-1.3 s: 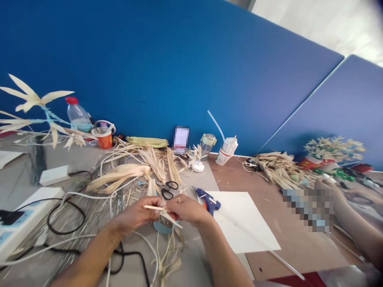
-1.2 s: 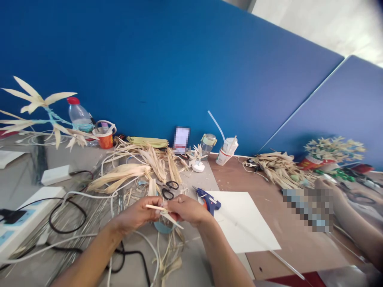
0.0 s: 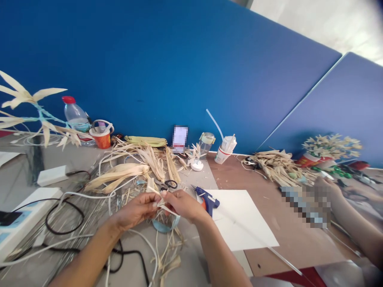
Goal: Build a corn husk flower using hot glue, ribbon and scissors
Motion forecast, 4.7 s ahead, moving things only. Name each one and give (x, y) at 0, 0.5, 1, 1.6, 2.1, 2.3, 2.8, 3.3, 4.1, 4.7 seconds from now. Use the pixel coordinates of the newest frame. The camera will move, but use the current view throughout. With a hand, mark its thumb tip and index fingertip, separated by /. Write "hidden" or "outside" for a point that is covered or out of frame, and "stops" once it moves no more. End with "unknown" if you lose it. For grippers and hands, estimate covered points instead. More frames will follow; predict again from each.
small twisted corn husk petal: (161, 202) (162, 212) (161, 189) (161, 201) (161, 200) (164, 198) (154, 182) (160, 187) stops
thin wooden stick: (157, 195) hidden hidden hidden hidden hidden (186, 182) stops
left hand: (160, 205)/(161, 207) (158, 212)/(157, 212) (159, 195)/(156, 197) (164, 199)/(160, 204) (165, 202)/(160, 205) (163, 201)/(159, 203) (155, 188)/(152, 190) (159, 189)/(157, 190) (155, 190)/(156, 186) (159, 192)/(158, 198)
right hand: (162, 191)/(168, 212) (177, 186)/(186, 210) (179, 177)/(174, 174) (166, 197)/(163, 197) (167, 195)/(162, 195) (189, 174)/(185, 179) (173, 185)/(171, 184) (159, 192)/(161, 194) (160, 190)/(161, 192) (160, 193)/(161, 188)

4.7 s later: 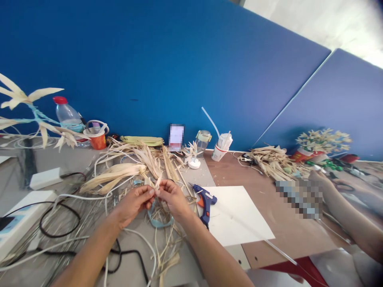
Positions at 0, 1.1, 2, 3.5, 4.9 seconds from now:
small twisted corn husk petal: (157, 185) (157, 182) (153, 179) (160, 187) (158, 195)
thin wooden stick: (183, 180) (183, 180) (183, 180) hidden (173, 209)
left hand: (156, 191)/(155, 197) (155, 187)/(154, 192) (151, 184)/(153, 186) (159, 193)/(159, 196) (157, 198)/(155, 207)
right hand: (156, 191)/(158, 187) (165, 183)/(164, 188) (186, 170)/(184, 177) (159, 185)/(161, 200) (162, 191)/(165, 208)

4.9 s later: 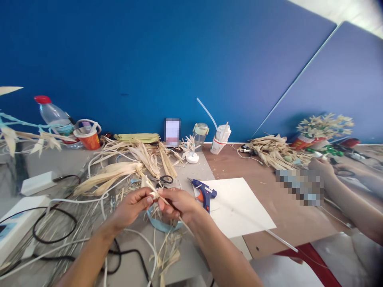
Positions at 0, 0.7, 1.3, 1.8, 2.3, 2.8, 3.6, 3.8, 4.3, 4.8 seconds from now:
small twisted corn husk petal: (154, 194) (149, 187) (153, 194) (147, 186) (152, 184) (147, 180) (149, 180) (150, 178) (141, 176) (140, 177)
thin wooden stick: (171, 206) (185, 206) (167, 204) (192, 198) (156, 207) stops
left hand: (153, 197)/(153, 206) (145, 192)/(141, 202) (153, 197)/(149, 205) (144, 190)/(140, 199) (147, 190)/(151, 192) (146, 188)/(147, 192) (147, 188)/(150, 194) (147, 186)/(151, 193) (138, 183)/(143, 188) (139, 183)/(142, 188)
right hand: (158, 190)/(162, 206) (177, 171)/(173, 190) (158, 189)/(161, 210) (184, 167)/(184, 181) unknown

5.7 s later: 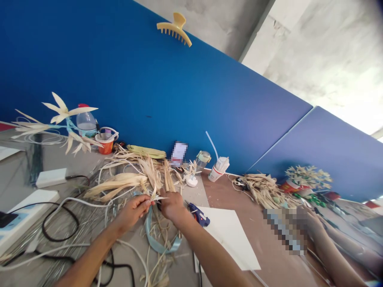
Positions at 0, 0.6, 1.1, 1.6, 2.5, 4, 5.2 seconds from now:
black-handled scissors: (158, 203) (191, 208) (194, 229) (194, 228) (191, 226) (191, 224) (173, 201)
small twisted corn husk petal: (154, 196) (157, 204) (159, 214) (159, 215) (158, 213) (159, 214) (156, 196)
left hand: (153, 201)/(152, 208) (150, 206)/(152, 204) (152, 213)/(155, 212) (153, 214)/(156, 215) (153, 211)/(156, 214) (154, 212)/(157, 213) (153, 204)/(152, 207)
right hand: (162, 203)/(161, 195) (196, 218)/(183, 207) (208, 237)/(191, 238) (205, 231)/(187, 236) (201, 228)/(187, 235) (200, 231)/(188, 231) (170, 202)/(168, 198)

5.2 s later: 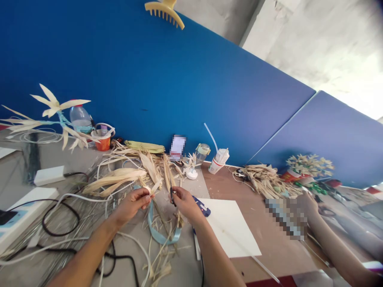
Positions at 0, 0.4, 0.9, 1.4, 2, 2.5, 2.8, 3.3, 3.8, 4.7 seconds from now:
black-handled scissors: (172, 194) (169, 199) (167, 198) (170, 192) (168, 194) (167, 195) (167, 196) (171, 194) (168, 198) (167, 203)
small twisted corn husk petal: (154, 190) (155, 190) (156, 192) (148, 184) (156, 188) (157, 191) (158, 191) (154, 190) (149, 184) (139, 180)
left hand: (152, 197)/(151, 200) (154, 197)/(152, 199) (155, 197)/(153, 198) (148, 192)/(149, 191) (154, 195)/(153, 196) (155, 196)/(156, 196) (156, 197)/(156, 196) (152, 194)/(152, 196) (150, 192)/(148, 193) (140, 186)/(142, 186)
right hand: (169, 195)/(167, 191) (167, 199)/(163, 196) (162, 199)/(160, 195) (169, 199)/(167, 193) (168, 192)/(160, 194) (165, 193)/(158, 196) (162, 195)/(158, 199) (171, 193)/(162, 197) (168, 203)/(171, 195) (170, 198)/(163, 198)

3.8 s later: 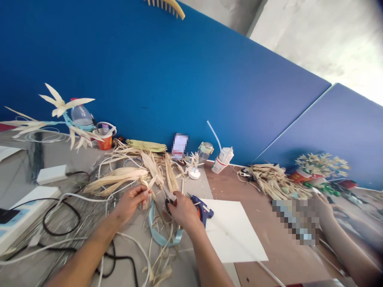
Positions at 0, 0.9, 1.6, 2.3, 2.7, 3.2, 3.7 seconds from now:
small twisted corn husk petal: (149, 184) (139, 180) (136, 179) (131, 179) (135, 181) (143, 187) (145, 187)
short flat corn husk piece: hidden (148, 196) (148, 196) (149, 190) (154, 190) (153, 194) (156, 192)
left hand: (150, 192)/(149, 193) (140, 186)/(142, 186) (138, 186)/(139, 183) (133, 181)/(136, 181) (139, 184)/(141, 185) (152, 194)/(150, 194) (153, 194)/(151, 195)
right hand: (169, 204)/(172, 195) (171, 198)/(164, 198) (186, 183)/(179, 180) (145, 195)/(152, 187) (155, 185)/(155, 189) (156, 188)/(158, 191) (156, 196)/(156, 201)

